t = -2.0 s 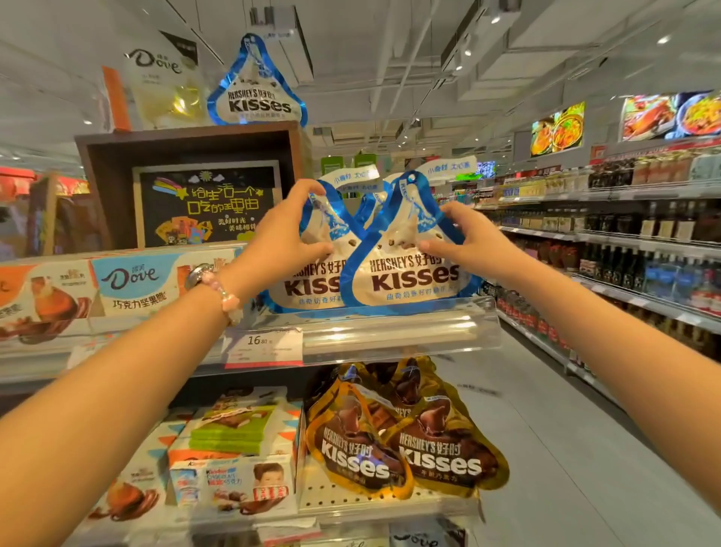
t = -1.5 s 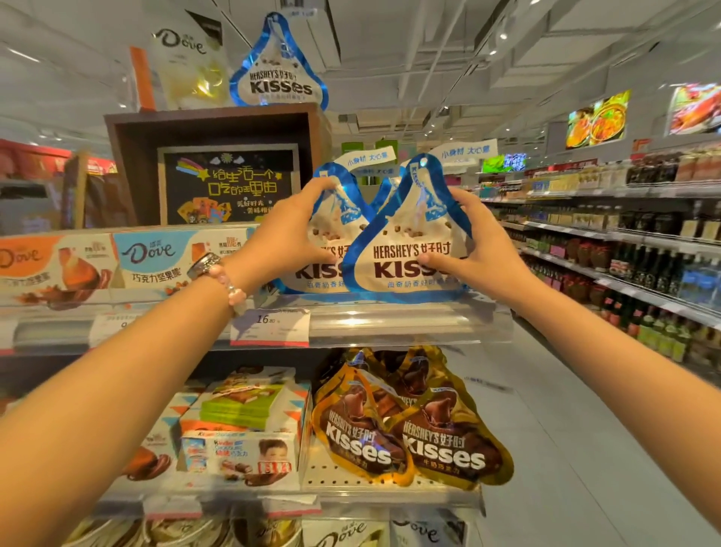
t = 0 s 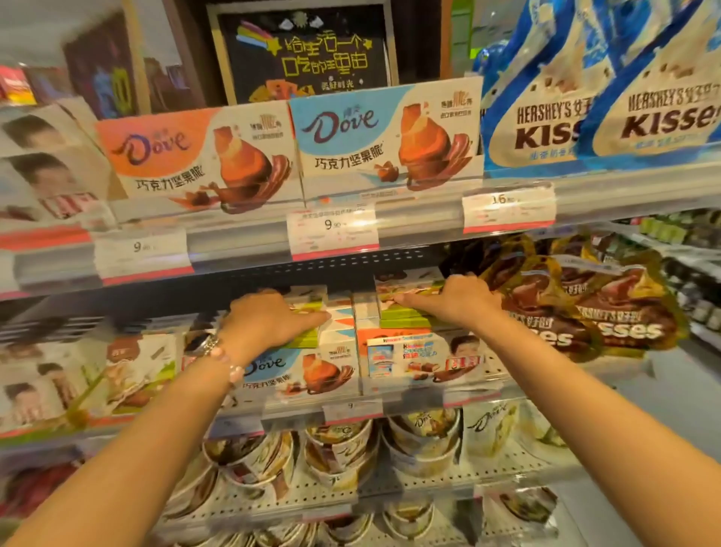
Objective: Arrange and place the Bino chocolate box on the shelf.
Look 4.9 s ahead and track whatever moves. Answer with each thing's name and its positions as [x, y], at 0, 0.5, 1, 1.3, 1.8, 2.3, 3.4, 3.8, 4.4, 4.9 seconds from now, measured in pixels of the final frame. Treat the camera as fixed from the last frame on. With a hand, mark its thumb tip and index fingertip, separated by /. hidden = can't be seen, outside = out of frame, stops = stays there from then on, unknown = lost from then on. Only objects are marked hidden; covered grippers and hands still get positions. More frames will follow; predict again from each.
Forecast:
stack of green and white Bainuo chocolate boxes: [300, 316] [283, 323] [279, 312] [262, 313] [115, 359] outside outside outside outside outside
stack of green and white Bainuo chocolate boxes: [408, 299] [410, 301] [410, 293] [410, 286] [257, 323] [136, 332] [48, 333] [18, 349] outside outside
left hand: [333, 312]/[282, 309] [325, 318]/[285, 312] [276, 305]/[268, 303] [243, 306]/[250, 308] [107, 342]/[120, 344] outside outside outside outside outside
right hand: [392, 297]/[441, 304] [394, 303]/[423, 308] [395, 294]/[415, 293] [411, 277]/[420, 289] [286, 301]/[279, 314] [153, 324]/[168, 319] [80, 333]/[81, 307] [52, 356]/[62, 334] [48, 355]/[36, 340] [37, 354]/[6, 338]

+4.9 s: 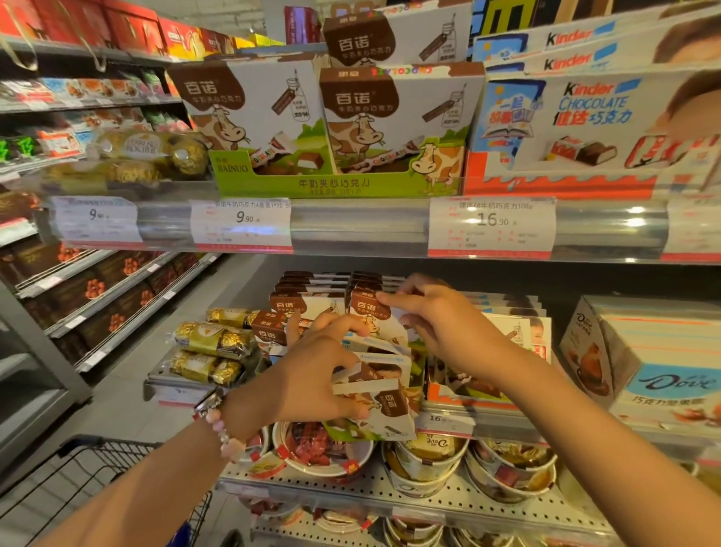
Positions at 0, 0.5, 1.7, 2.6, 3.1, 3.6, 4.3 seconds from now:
stack of green and white Bainuo chocolate boxes: [374, 397] [375, 383] [305, 285] [300, 292] [301, 301] [308, 307] [308, 307]
left hand: [373, 412]/[337, 396] [383, 386]/[358, 362] [316, 391]/[307, 329] [314, 390]/[306, 324] [313, 387]/[305, 324] [314, 389]/[316, 346] [335, 390]/[327, 365]
right hand: [401, 314]/[371, 291] [389, 374]/[377, 299] [319, 276]/[325, 263] [302, 292]/[295, 281] [303, 307]/[278, 273] [348, 329]/[345, 316] [361, 343]/[372, 342]

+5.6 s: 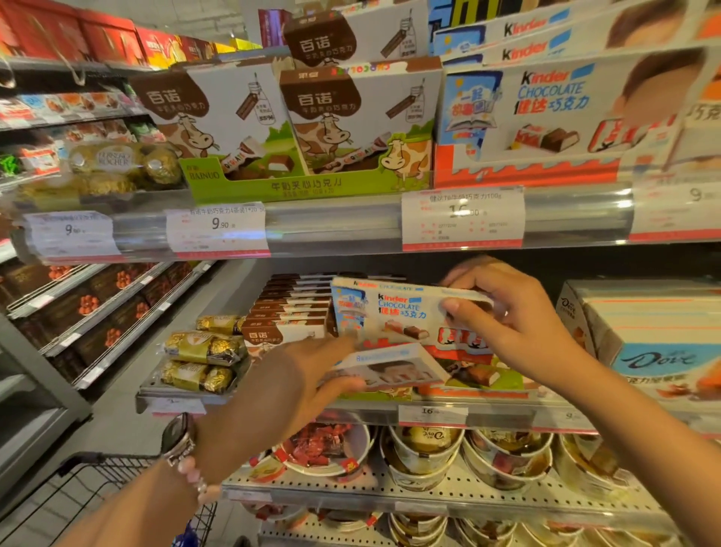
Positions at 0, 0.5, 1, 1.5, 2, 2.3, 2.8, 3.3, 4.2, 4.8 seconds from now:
green and white Bainuo chocolate box: [479, 367] [479, 367] [472, 340] [477, 354] [451, 321] [445, 327] [458, 339] [420, 319] [362, 342] [357, 332]
pair of Kinder chocolate boxes: [400, 336] [446, 384] [446, 392] [417, 391] [396, 389] [390, 392] [382, 402] [377, 390] [391, 412] [393, 408]
left hand: [365, 382]/[364, 347] [417, 417]/[409, 402] [422, 417]/[435, 389] [394, 412]/[404, 384] [369, 417]/[370, 400] [360, 415]/[358, 402] [354, 411]/[346, 403] [352, 408]/[342, 395] [368, 446]/[359, 428] [369, 439]/[360, 421]
right hand: [440, 300]/[439, 302] [460, 372]/[461, 368] [465, 338]/[469, 304] [472, 358]/[470, 319] [442, 312]/[442, 267] [436, 317]/[434, 278] [448, 338]/[436, 301] [410, 316]/[411, 275] [357, 359]/[346, 314] [348, 327]/[346, 300]

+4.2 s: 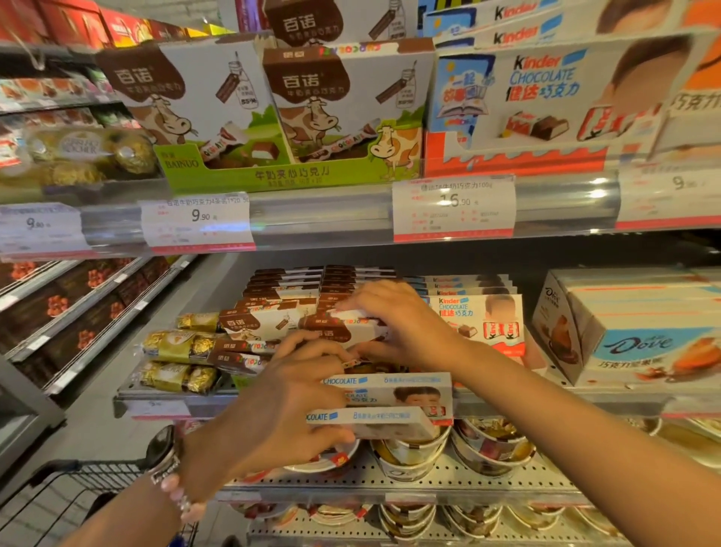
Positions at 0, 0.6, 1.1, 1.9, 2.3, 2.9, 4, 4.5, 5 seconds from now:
green and white Bainuo chocolate box: [351, 336] [346, 326] [356, 315] [359, 321] [352, 299] [363, 300] [363, 300] hidden hidden
pair of Kinder chocolate boxes: [383, 406] [383, 401] [382, 391] [383, 386] [379, 382] [421, 354] [468, 363] [478, 320] [462, 327]
left hand: [361, 441]/[351, 423] [362, 433]/[352, 416] [364, 425]/[359, 408] [357, 410]/[358, 392] [354, 409]/[353, 391] [408, 375]/[413, 345] [473, 370]/[450, 362] [452, 329]/[456, 264] [444, 317]/[441, 296]
right hand: [347, 353]/[335, 308] [338, 322]/[334, 294] [344, 307]/[349, 281] [350, 338]/[331, 305] [380, 274]/[364, 262] [434, 360]/[406, 315] [488, 348]/[461, 310] [514, 309]/[496, 279] [496, 311]/[492, 302]

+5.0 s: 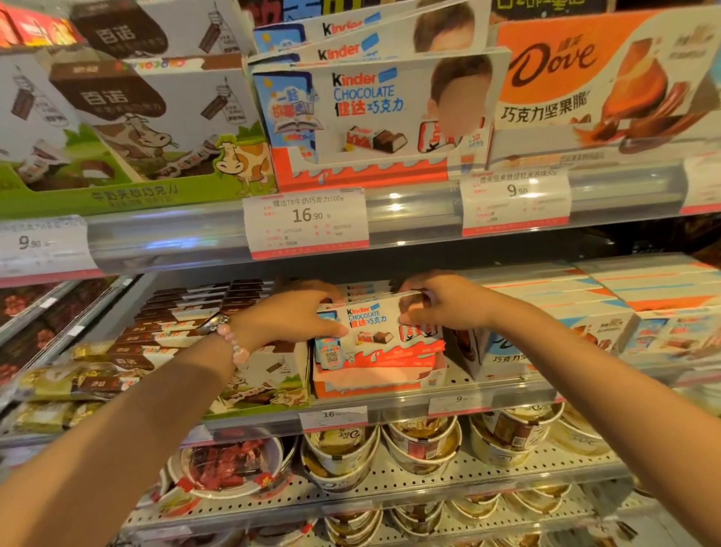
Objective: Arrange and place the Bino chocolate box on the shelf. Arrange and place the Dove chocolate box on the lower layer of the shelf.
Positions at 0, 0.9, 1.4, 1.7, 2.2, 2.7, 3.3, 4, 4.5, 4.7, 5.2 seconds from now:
pair of Kinder chocolate boxes: [377, 333] [369, 337] [370, 340] [347, 340] [347, 340] [347, 340] [379, 340] [391, 354] [396, 354] [397, 356] [413, 350]
Kinder chocolate box: [670, 333] [670, 333] [670, 333] [670, 333] [625, 331] [658, 300] [516, 312] [405, 280] [366, 311] [366, 308] [422, 311]
blue and white Dove chocolate box: [552, 344] [552, 344] [552, 344] [552, 344] [564, 345] [588, 348] [578, 344] stops
left hand: [349, 326]/[349, 304] [341, 320]/[341, 298] [350, 332]/[354, 296] [487, 312]/[488, 295] [577, 330]/[579, 295] [583, 327]/[589, 296] [400, 353]/[377, 308] [388, 357]/[386, 322] [386, 361]/[382, 319] [381, 358]/[375, 314] [406, 325]/[393, 285]
right hand: [397, 316]/[396, 307] [397, 309]/[402, 303] [420, 307]/[413, 279] [575, 297]/[561, 287] [688, 336]/[678, 312] outside [510, 279]/[502, 262] [417, 259]/[424, 278] [350, 306]/[345, 302] [352, 307]/[352, 309] [470, 281]/[449, 265]

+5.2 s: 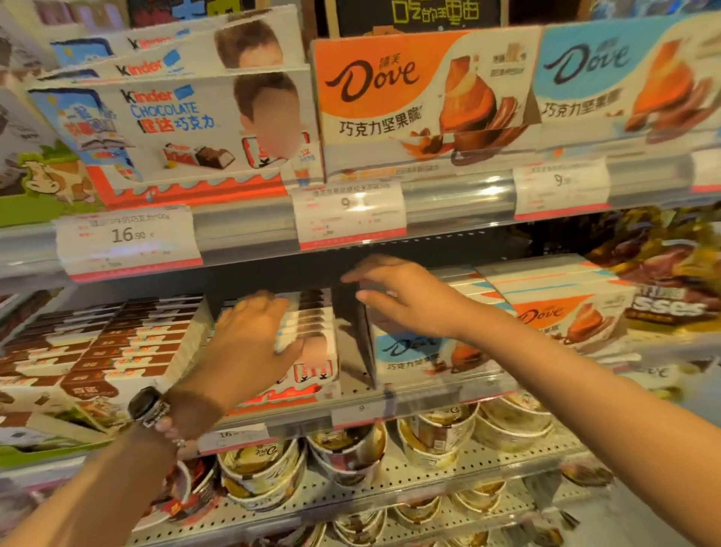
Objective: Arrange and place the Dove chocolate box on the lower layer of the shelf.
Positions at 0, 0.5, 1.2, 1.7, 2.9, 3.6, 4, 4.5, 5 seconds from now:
blue and white Dove chocolate box: [434, 353] [464, 348] [541, 312] [684, 273] [702, 246] [603, 299] [583, 317] [595, 324] [603, 326]
orange and white Dove chocolate box: [563, 321] [563, 321] [563, 321] [569, 330] [566, 290] [446, 334] [448, 335] [443, 346] [436, 350]
left hand: [301, 337]/[293, 297] [445, 350]/[439, 306] [498, 306]/[479, 278] [558, 336]/[537, 294] [559, 279]/[569, 258] [425, 330]/[435, 310] [427, 323]/[431, 304] [422, 338]/[425, 315] [482, 334]/[463, 296]
right hand: [356, 291]/[340, 275] [507, 338]/[502, 302] [536, 290]/[522, 263] [715, 274]/[695, 246] [713, 256]/[708, 226] [619, 292]/[606, 266] [603, 306]/[590, 276] [586, 317]/[574, 271] [535, 297]/[518, 276]

